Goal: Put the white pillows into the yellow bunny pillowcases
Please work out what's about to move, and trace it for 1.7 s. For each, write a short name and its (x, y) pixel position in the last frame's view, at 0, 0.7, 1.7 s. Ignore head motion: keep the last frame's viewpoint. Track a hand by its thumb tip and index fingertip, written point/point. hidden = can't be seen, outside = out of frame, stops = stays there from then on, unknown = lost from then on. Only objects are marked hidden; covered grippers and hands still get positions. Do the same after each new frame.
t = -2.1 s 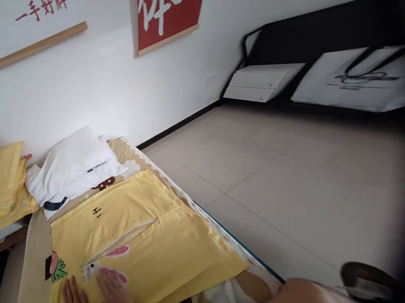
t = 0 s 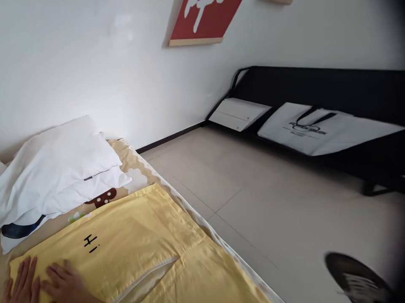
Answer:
right hand: (55, 301)/(49, 277) (123, 215)/(119, 202) (70, 285)/(59, 269)

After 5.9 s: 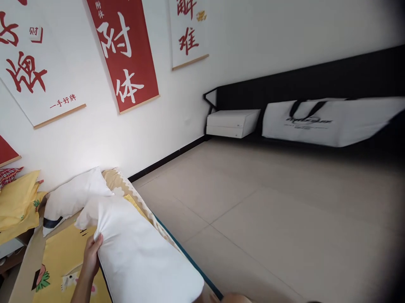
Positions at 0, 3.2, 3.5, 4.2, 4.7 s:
white pillow: (139, 252) (211, 266) (200, 256) (185, 261) (181, 272)

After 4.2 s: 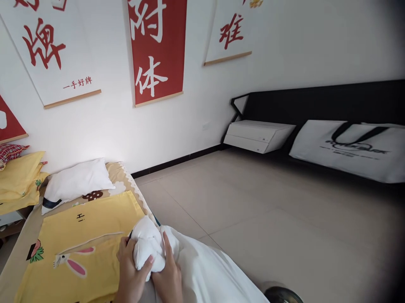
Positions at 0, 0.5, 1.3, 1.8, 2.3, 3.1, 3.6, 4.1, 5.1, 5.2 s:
yellow bunny pillowcase: (82, 248) (82, 248) (82, 248) (64, 230) (45, 212) (57, 177) (57, 165) (65, 182) (154, 187) (154, 188)
white pillow: (187, 269) (180, 278) (146, 259) (139, 249) (143, 254) (137, 232) (133, 221) (143, 239) (176, 258) (181, 258)
left hand: (153, 258)/(145, 248) (84, 248)/(85, 248) (73, 256)/(77, 243) unknown
right hand: (151, 255)/(161, 232) (161, 242)/(163, 228) (98, 251)/(97, 235) (86, 250)/(86, 231) (85, 252)/(82, 231) (98, 211)/(94, 202) (102, 199)/(99, 183) (130, 204)/(142, 186) (144, 229)/(158, 221) (143, 236)/(159, 224)

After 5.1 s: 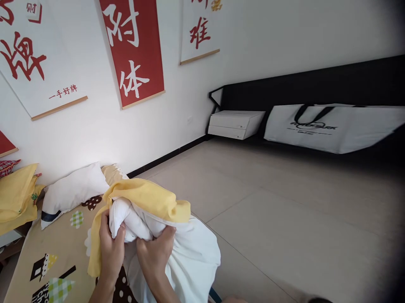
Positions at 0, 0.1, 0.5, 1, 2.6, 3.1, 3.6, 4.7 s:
yellow bunny pillowcase: (142, 196) (144, 200) (156, 226) (154, 224) (143, 209) (147, 216) (129, 221) (157, 238)
white pillow: (174, 257) (178, 256) (163, 269) (160, 272) (157, 263) (136, 270) (145, 270) (141, 284)
left hand: (122, 220)/(117, 211) (116, 223)/(110, 211) (111, 259)/(111, 236) (114, 250)/(109, 239) (115, 227)/(116, 225) unknown

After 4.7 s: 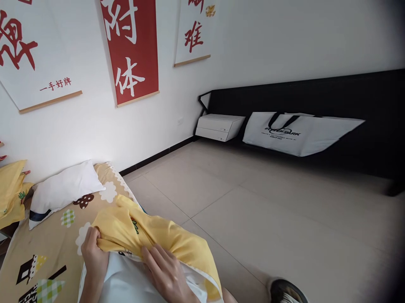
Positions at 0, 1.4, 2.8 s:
yellow bunny pillowcase: (152, 236) (153, 219) (140, 213)
white pillow: (136, 282) (148, 282) (146, 283)
left hand: (101, 236)/(104, 240) (134, 254)/(144, 235) (140, 223)/(139, 214)
right hand: (148, 252)/(138, 250) (153, 233)/(146, 234) (150, 220)/(144, 221)

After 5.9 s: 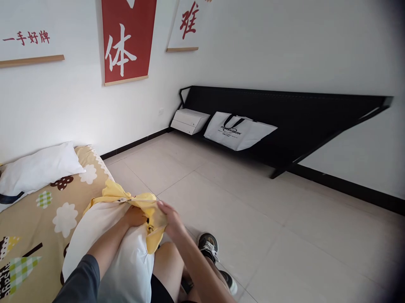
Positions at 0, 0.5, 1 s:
yellow bunny pillowcase: (139, 205) (126, 200) (133, 202)
right hand: (154, 201)/(155, 207) (139, 210)/(146, 221) (158, 198)/(158, 206)

